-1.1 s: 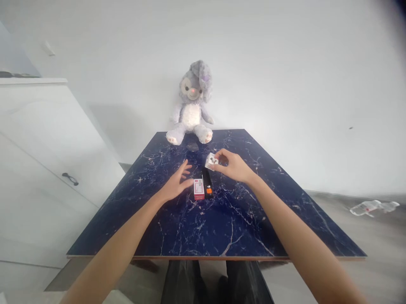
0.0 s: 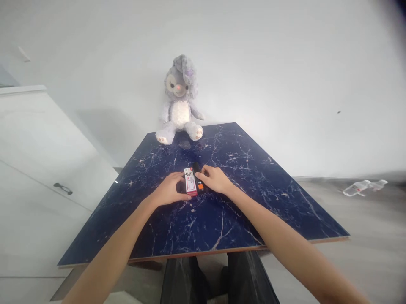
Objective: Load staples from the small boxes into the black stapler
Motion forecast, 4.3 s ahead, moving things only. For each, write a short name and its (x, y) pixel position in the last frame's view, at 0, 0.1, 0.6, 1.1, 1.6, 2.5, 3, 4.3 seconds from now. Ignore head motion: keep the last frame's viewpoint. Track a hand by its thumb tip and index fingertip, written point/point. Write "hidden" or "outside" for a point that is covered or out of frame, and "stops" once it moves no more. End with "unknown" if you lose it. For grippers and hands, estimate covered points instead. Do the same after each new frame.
small white staple box: (188, 173) (188, 171) (236, 152) (251, 151) stops
small red staple box: (191, 186) (192, 184) (243, 161) (257, 158) stops
black stapler with orange tip: (199, 178) (199, 177) (248, 154) (265, 152) stops
left hand: (191, 198)/(189, 183) (193, 198)/(191, 182) (244, 171)/(237, 162) (233, 153)/(228, 155) (177, 157)/(175, 164) (176, 159)/(174, 163) (190, 152)/(192, 160) (182, 156)/(169, 148)
right hand: (197, 174)/(202, 178) (198, 171)/(203, 176) (248, 150)/(249, 153) (279, 143)/(274, 146) (206, 158)/(204, 154) (211, 156)/(209, 154) (211, 156)/(209, 155) (225, 169)/(227, 158)

